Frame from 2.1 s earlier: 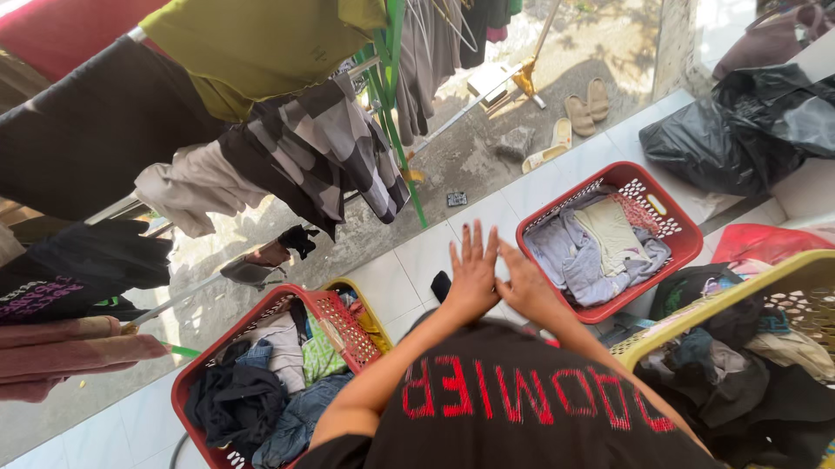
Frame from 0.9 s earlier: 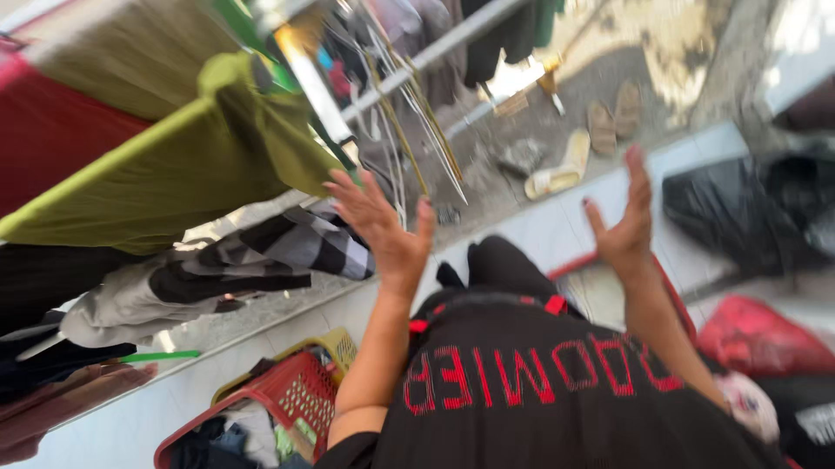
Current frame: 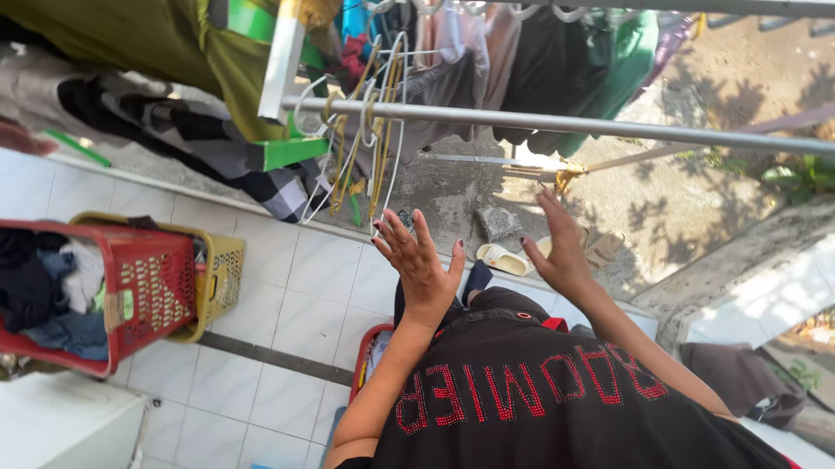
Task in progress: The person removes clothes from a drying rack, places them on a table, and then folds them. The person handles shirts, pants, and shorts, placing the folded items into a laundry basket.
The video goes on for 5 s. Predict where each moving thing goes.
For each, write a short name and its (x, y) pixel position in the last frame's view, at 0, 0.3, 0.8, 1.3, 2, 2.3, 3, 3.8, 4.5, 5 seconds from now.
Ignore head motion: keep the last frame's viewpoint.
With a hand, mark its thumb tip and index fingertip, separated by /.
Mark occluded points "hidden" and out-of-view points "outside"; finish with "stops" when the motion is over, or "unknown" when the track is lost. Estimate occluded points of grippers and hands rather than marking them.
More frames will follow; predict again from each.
mint green and lilac clothes on hangers: (629, 63) (629, 63) (629, 63) (629, 63) (629, 63) (629, 63) (629, 63) outside (598, 97) (523, 221)
left hand: (460, 242)/(412, 213) (423, 245)/(367, 231) (361, 268)/(318, 265) (379, 304)/(344, 329) (511, 216)/(497, 196) (558, 146)/(567, 113) (618, 71)/(604, 28) (611, 64)/(582, 26) (587, 140)/(565, 117) (520, 232)/(522, 233)
right hand: (524, 242)/(540, 196) (449, 243)/(446, 198) (355, 315)/(333, 302) (365, 334)/(340, 322) (500, 209)/(494, 184) (562, 134)/(571, 104) (612, 19)/outside outside (568, 142)/(568, 136) (555, 113)/(556, 104)

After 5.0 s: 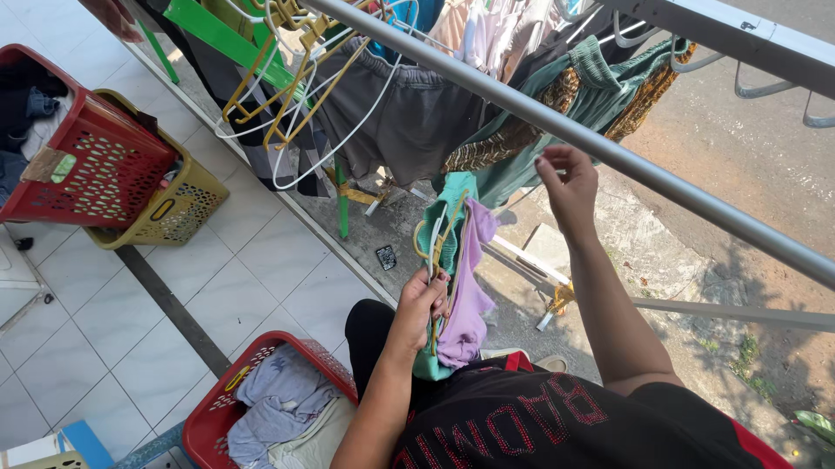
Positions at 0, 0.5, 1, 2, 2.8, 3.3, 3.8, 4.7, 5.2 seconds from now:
mint green and lilac clothes on hangers: (453, 267) (421, 240) (470, 179) (465, 159) (433, 167) (423, 196) (393, 193) (366, 226) (344, 280)
dark green shorts with patterned cloth: (568, 104) (623, 86) (634, 38) (496, 212) (479, 212) (439, 267) (410, 254) (373, 287) (361, 361)
black clothes on hangers: (528, 85) (528, 85) (528, 85) (597, 61) (530, 144) (465, 211) (439, 217) (412, 230) (388, 265)
pale pink garment on hanger: (515, 46) (515, 46) (515, 46) (515, 46) (515, 46) (515, 46) (505, 56) (490, 157) (463, 238)
left hand: (443, 277)/(446, 281) (432, 251)/(435, 251) (468, 191)/(472, 187) (464, 211)/(467, 211) (455, 207)/(449, 203) (448, 224)/(445, 217) (428, 223)/(428, 218) (400, 232)/(401, 226) (371, 268)/(372, 260)
right hand: (538, 163)/(544, 155) (587, 74)/(606, 59) (584, 145)/(602, 115) (544, 47)/(562, 42) (517, 188)/(525, 181) (448, 271)/(456, 246) (517, 31)/(544, 19) (521, 187)/(518, 187) (514, 244)/(510, 240)

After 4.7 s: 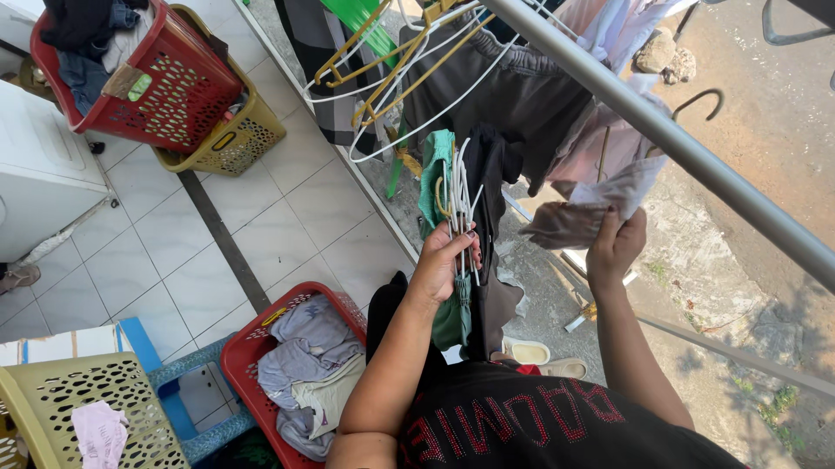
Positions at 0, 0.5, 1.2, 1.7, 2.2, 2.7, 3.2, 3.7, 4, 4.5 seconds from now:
mint green and lilac clothes on hangers: (441, 228) (411, 275) (322, 356) (316, 390) (326, 368) (339, 357) (344, 348) (346, 335) (344, 336) (352, 333)
dark green shorts with patterned cloth: (451, 317) (433, 361) hidden hidden hidden hidden hidden hidden hidden hidden
black clothes on hangers: (488, 241) (457, 271) (342, 331) (340, 365) (340, 337) (354, 329) (364, 326) (366, 315) (360, 310) (369, 309)
pale pink garment on hanger: (600, 182) (549, 270) (444, 270) (396, 345) (439, 362) (480, 373) (478, 372) (482, 359) (503, 367) (506, 326)
left hand: (470, 234)/(471, 226) (434, 269)/(436, 260) (342, 329)/(344, 321) (323, 360)/(325, 348) (347, 346)/(353, 334) (365, 334)/(369, 330) (369, 331)/(374, 326) (381, 320)/(384, 316) (384, 320)/(387, 316) (388, 314)/(391, 309)
right hand: (615, 211)/(610, 209) (592, 273)/(587, 266) (498, 226)/(489, 207) (468, 265)/(461, 242) (501, 277)/(488, 256) (502, 281)/(491, 269) (503, 285)/(493, 272) (502, 285)/(493, 270) (495, 283)/(487, 267) (507, 262)/(500, 247)

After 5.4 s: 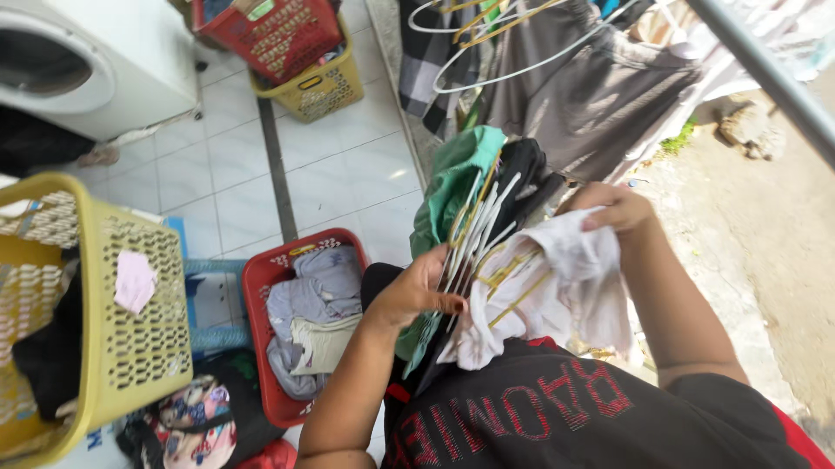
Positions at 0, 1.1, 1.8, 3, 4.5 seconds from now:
mint green and lilac clothes on hangers: (450, 215) (486, 164) (490, 117) (483, 153) (393, 185)
black clothes on hangers: (519, 182) (535, 140) (546, 90) (528, 113) (418, 143)
pale pink garment on hanger: (541, 287) (515, 213) (519, 166) (529, 191) (424, 234)
white shirt on green hanger: hidden (731, 11) (709, 37) (638, 195) (481, 238)
left hand: (463, 303)/(473, 261) (493, 223)/(497, 197) (498, 180)/(502, 155) (508, 199)/(510, 179) (430, 236)/(418, 205)
right hand: (588, 228)/(579, 231) (610, 128)/(618, 113) (738, 25)/(771, 25) (689, 158)/(695, 150) (522, 212)/(519, 185)

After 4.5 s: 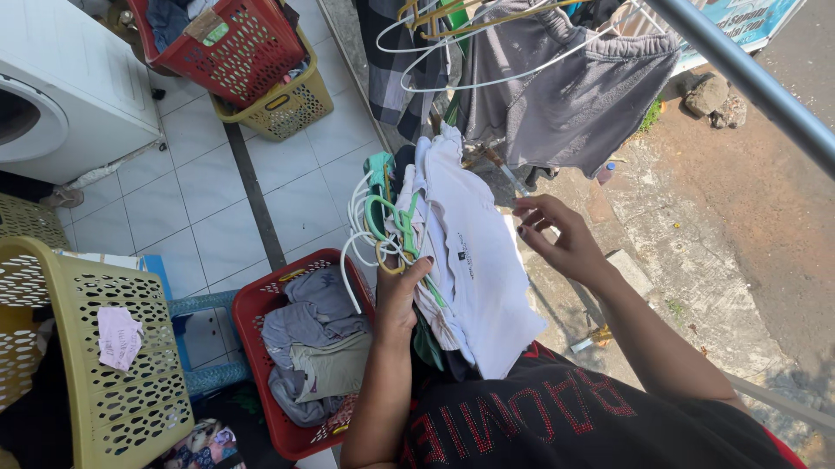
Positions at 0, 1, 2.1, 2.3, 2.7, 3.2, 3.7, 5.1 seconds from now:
mint green and lilac clothes on hangers: (382, 215) (314, 123) (390, 130) (396, 130) (398, 133) (398, 134) (392, 140) (444, 137)
black clothes on hangers: (403, 169) (337, 97) (412, 114) (420, 115) (422, 113) (423, 110) hidden (475, 113)
pale pink garment on hanger: (420, 261) (347, 163) (415, 157) (421, 156) (424, 156) (425, 165) (430, 194) (451, 249)
white shirt on green hanger: (480, 261) (378, 169) (462, 192) (469, 192) (471, 192) (471, 189) (461, 182) (490, 134)
grey shorts on hanger: (574, 98) (574, 98) (574, 93) (575, 93) (604, 86) (581, 95) (597, 212) (496, 227)
bunch of empty white and yellow hangers: (476, 33) outside outside stops
left hand: (427, 263)/(411, 231) (356, 193)/(349, 177) (421, 202)/(412, 178) (428, 202)/(418, 179) (430, 204)/(422, 183) (431, 200)/(423, 178) (434, 199)/(424, 175) (464, 216)/(457, 183)
right hand: (518, 230)/(512, 203) outside (601, 3)/outside (607, 8)/outside outside (628, 36)/(620, 12) (621, 171)/(622, 160) (484, 168)/(487, 144)

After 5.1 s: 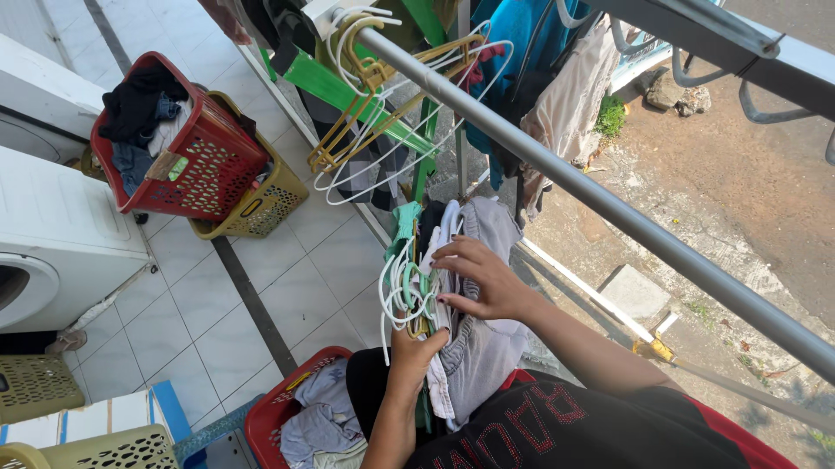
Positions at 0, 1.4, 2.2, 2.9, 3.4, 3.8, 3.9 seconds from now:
mint green and lilac clothes on hangers: (406, 254) (407, 243) (385, 288) (371, 265) (373, 231) (375, 206) (375, 210)
pale pink garment on hanger: (440, 371) (439, 348) hidden hidden hidden hidden hidden
grey shorts on hanger: (485, 313) (479, 296) (438, 289) (425, 305) (423, 267) stops
peach shirt on hanger: (568, 111) (554, 190) (479, 279) (476, 290) (466, 273) (466, 266) (467, 257)
bright blue shirt on hanger: (515, 65) (515, 65) (515, 65) (515, 65) (530, 55) (543, 65) (544, 72)
left hand: (444, 333)/(430, 296) (446, 318)/(432, 281) (452, 326)/(428, 295) (424, 330)/(414, 307) (421, 299)/(409, 273) (421, 291)/(407, 264) (425, 289)/(410, 261)
right hand: (449, 293)/(446, 269) (602, 58)/(603, 56) (461, 357)/(453, 323) (523, 189)/(516, 180) (505, 10)/(516, 35) outside unknown

